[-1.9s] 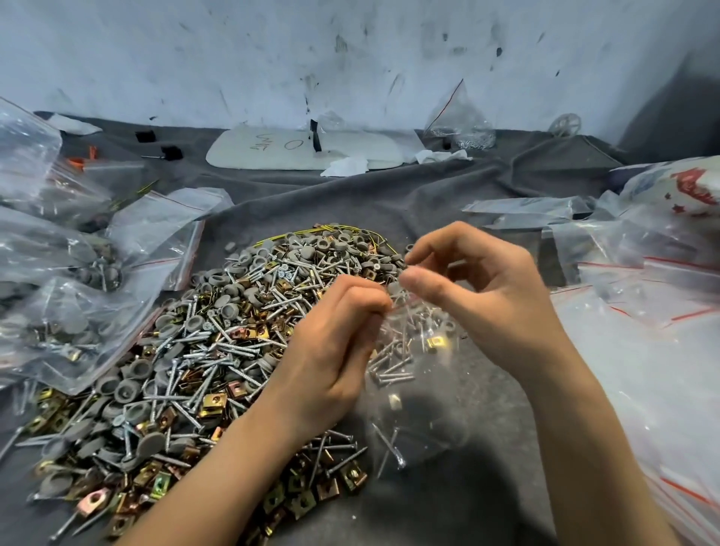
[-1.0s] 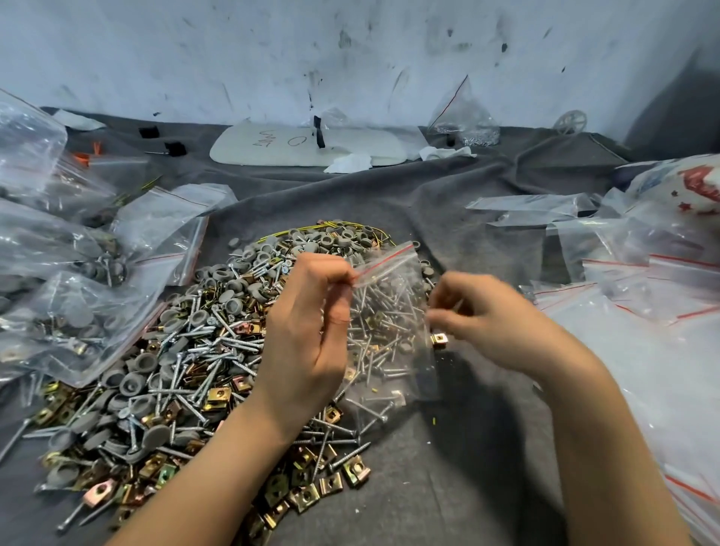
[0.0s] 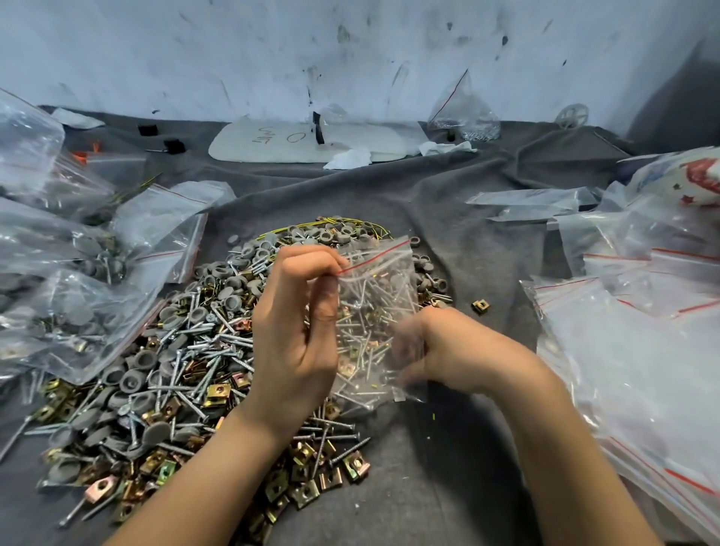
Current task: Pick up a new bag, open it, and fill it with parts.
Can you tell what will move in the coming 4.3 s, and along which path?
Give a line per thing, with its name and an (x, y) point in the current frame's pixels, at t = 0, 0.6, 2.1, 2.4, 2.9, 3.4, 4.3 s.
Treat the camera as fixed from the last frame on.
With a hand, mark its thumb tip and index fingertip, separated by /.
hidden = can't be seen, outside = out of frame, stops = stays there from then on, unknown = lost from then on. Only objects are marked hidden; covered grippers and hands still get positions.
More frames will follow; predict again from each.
clear zip bag with red seal: (377, 324) (381, 329) (404, 341) (404, 342) (364, 312) (359, 316) (384, 322)
silver screw: hidden hidden (451, 235) (405, 267) hidden hidden hidden
left hand: (327, 274)/(342, 264) (340, 278)/(351, 271) (373, 292)/(382, 288) (375, 292)/(385, 290) (316, 270)/(328, 257) (319, 272)/(332, 261) (359, 285)/(366, 279)
right hand: (390, 384)/(394, 367) (405, 376)/(390, 372) (442, 241)/(447, 219) (401, 244)/(405, 222) (387, 318)/(388, 322) (381, 308)/(390, 319) (402, 240)/(385, 225)

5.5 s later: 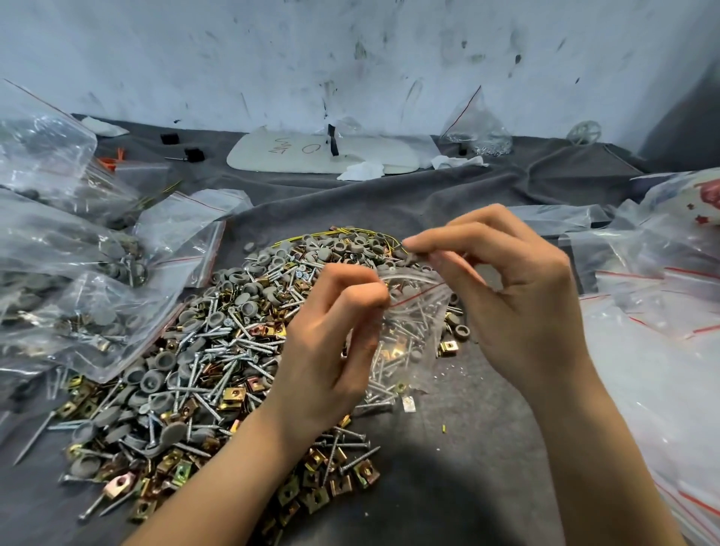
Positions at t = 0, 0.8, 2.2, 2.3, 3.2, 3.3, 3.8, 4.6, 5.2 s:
clear zip bag with red seal: (403, 340) (398, 334) (393, 333) (393, 333) (420, 348) (417, 346) (393, 336) (395, 339) (404, 344)
left hand: (379, 295)/(385, 293) (366, 296)/(377, 291) (362, 292)/(373, 286) (361, 291)/(372, 285) (391, 308)/(401, 308) (391, 308)/(399, 307) (357, 294)/(370, 286) (364, 294)/(373, 287) (376, 300)/(383, 298)
right hand: (425, 250)/(409, 236) (436, 267)/(420, 256) (429, 333)/(419, 330) (429, 337)/(422, 331) (422, 274)/(419, 260) (418, 280)/(414, 266) (399, 335)/(407, 348) (398, 359)/(400, 352) (419, 270)/(411, 266)

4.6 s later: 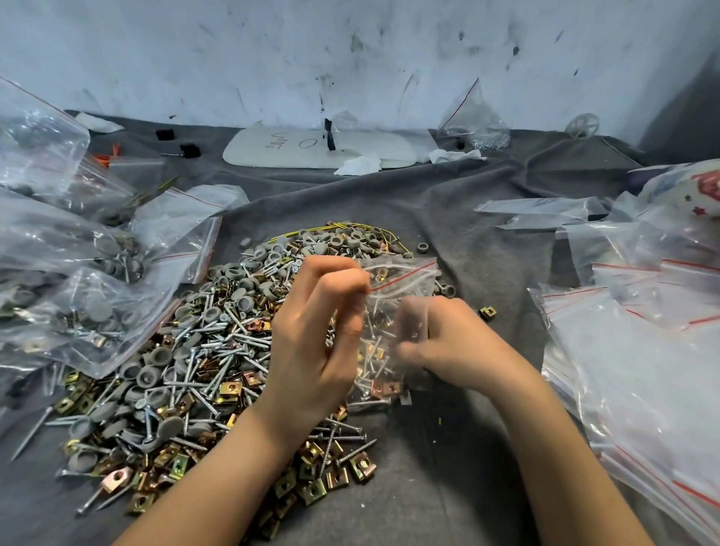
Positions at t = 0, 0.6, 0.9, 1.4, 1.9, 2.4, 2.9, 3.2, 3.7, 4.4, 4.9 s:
brass clip nut: hidden hidden hidden hidden hidden hidden hidden hidden (417, 273) (392, 288) (390, 290)
left hand: (358, 287)/(367, 280) (370, 293)/(377, 291) (363, 288)/(371, 286) (362, 287)/(368, 285) (360, 287)/(368, 286) (361, 287)/(370, 285) (357, 289)/(365, 285) (358, 292)/(370, 286) (349, 291)/(373, 262) (380, 290)/(374, 275) (388, 299)/(376, 284)
right hand: (395, 352)/(396, 346) (413, 263)/(405, 259) (394, 325)/(389, 329) (376, 359)/(378, 358) (378, 351)/(377, 342) (383, 343)/(376, 340) (394, 366)/(391, 356) (379, 360)/(387, 357) (419, 280)/(419, 269) (400, 298)/(402, 278) (390, 302)/(397, 282)

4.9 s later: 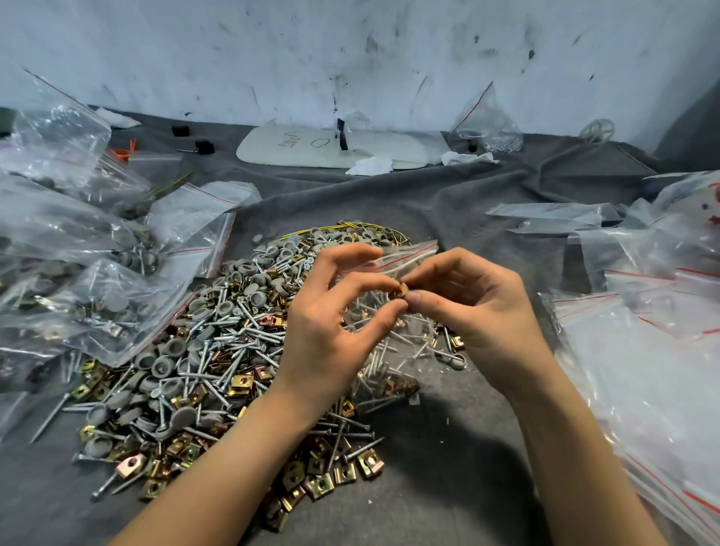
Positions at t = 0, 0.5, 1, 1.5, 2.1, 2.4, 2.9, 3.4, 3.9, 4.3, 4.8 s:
clear zip bag with red seal: (394, 332) (395, 334) (395, 347) (396, 356) (393, 362) (388, 363) (391, 366) (389, 373) (392, 377) (384, 379) (385, 382)
brass clip nut: (403, 289) (404, 290) (416, 303) (414, 313) (406, 317) (402, 316) (403, 321) (409, 328) (414, 335) (404, 338) (404, 337)
left hand: (400, 298)/(388, 283) (399, 296)/(394, 287) (406, 311)/(407, 296) (398, 316)/(398, 299) (395, 320)/(393, 306) (396, 318)/(395, 304) (394, 319)/(396, 305) (399, 327)/(402, 320) (404, 340)/(406, 332) (394, 350)/(393, 339) (393, 347)/(391, 340)
right hand: (403, 302)/(411, 282) (408, 303)/(422, 283) (421, 310)/(438, 284) (419, 326)/(404, 313) (416, 331)/(404, 323) (411, 332)/(398, 323) (414, 332)/(404, 326) (418, 338)/(410, 334) (423, 341)/(412, 341) (413, 346)/(403, 345) (415, 346)/(406, 347)

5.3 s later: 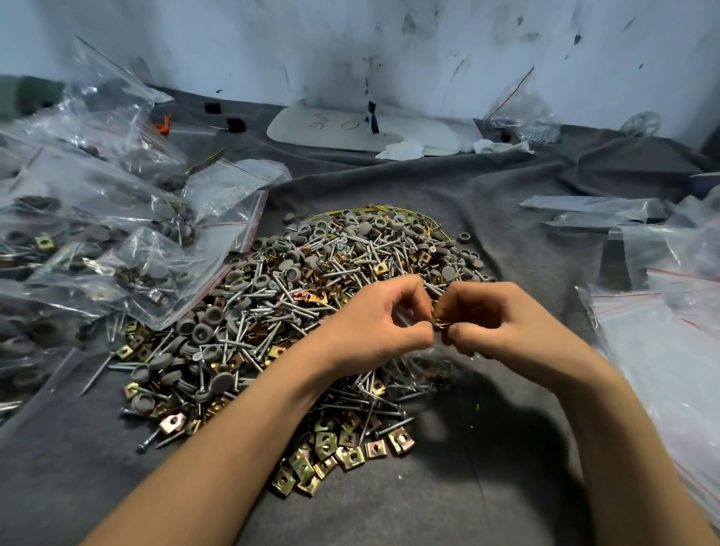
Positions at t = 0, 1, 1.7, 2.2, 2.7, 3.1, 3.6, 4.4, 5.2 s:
clear zip bag with red seal: (419, 362) (413, 335) (409, 318) (419, 316) (431, 311) (408, 286) (398, 281) (396, 281) (408, 284)
brass clip nut: (439, 324) hidden (410, 225) (417, 253) hidden hidden hidden hidden hidden
left hand: (432, 333)/(429, 322) (412, 283)/(427, 267) (396, 241)/(388, 253) (406, 243)/(399, 242) (403, 245)/(399, 248) (372, 229)/(367, 233) (368, 226)/(370, 227) (365, 226)/(372, 221) (374, 233)/(383, 224)
right hand: (437, 337)/(436, 333) (392, 260)/(381, 256) (413, 232)/(403, 218) (424, 263)/(416, 247) (419, 265)/(431, 263) (478, 265)/(470, 261) (429, 313)/(435, 307) (423, 320)/(432, 306) (458, 241)/(450, 236)

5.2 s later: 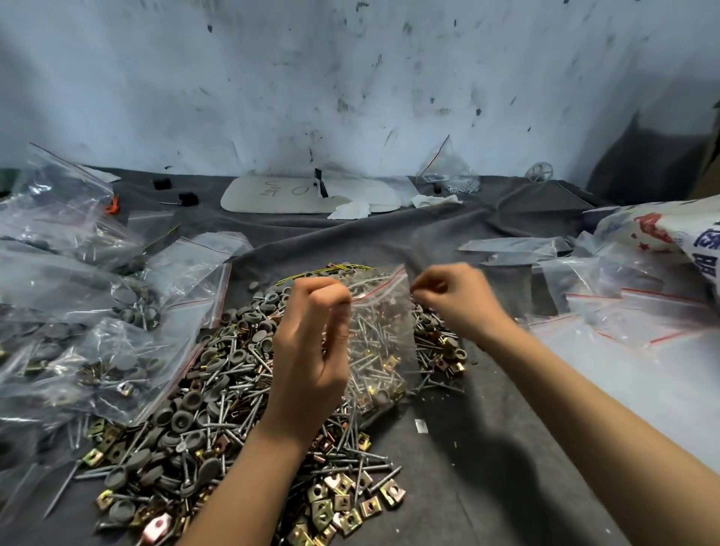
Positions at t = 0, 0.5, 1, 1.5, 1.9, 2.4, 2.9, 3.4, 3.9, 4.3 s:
right hand: (414, 294)/(407, 291) (411, 311)/(406, 307) (409, 242)/(397, 239) (424, 312)/(427, 314) (358, 279)/(363, 274) (433, 327)/(427, 321) (386, 264)/(373, 260) (458, 361)/(444, 357) (446, 356)/(446, 348) (384, 264)/(393, 256)

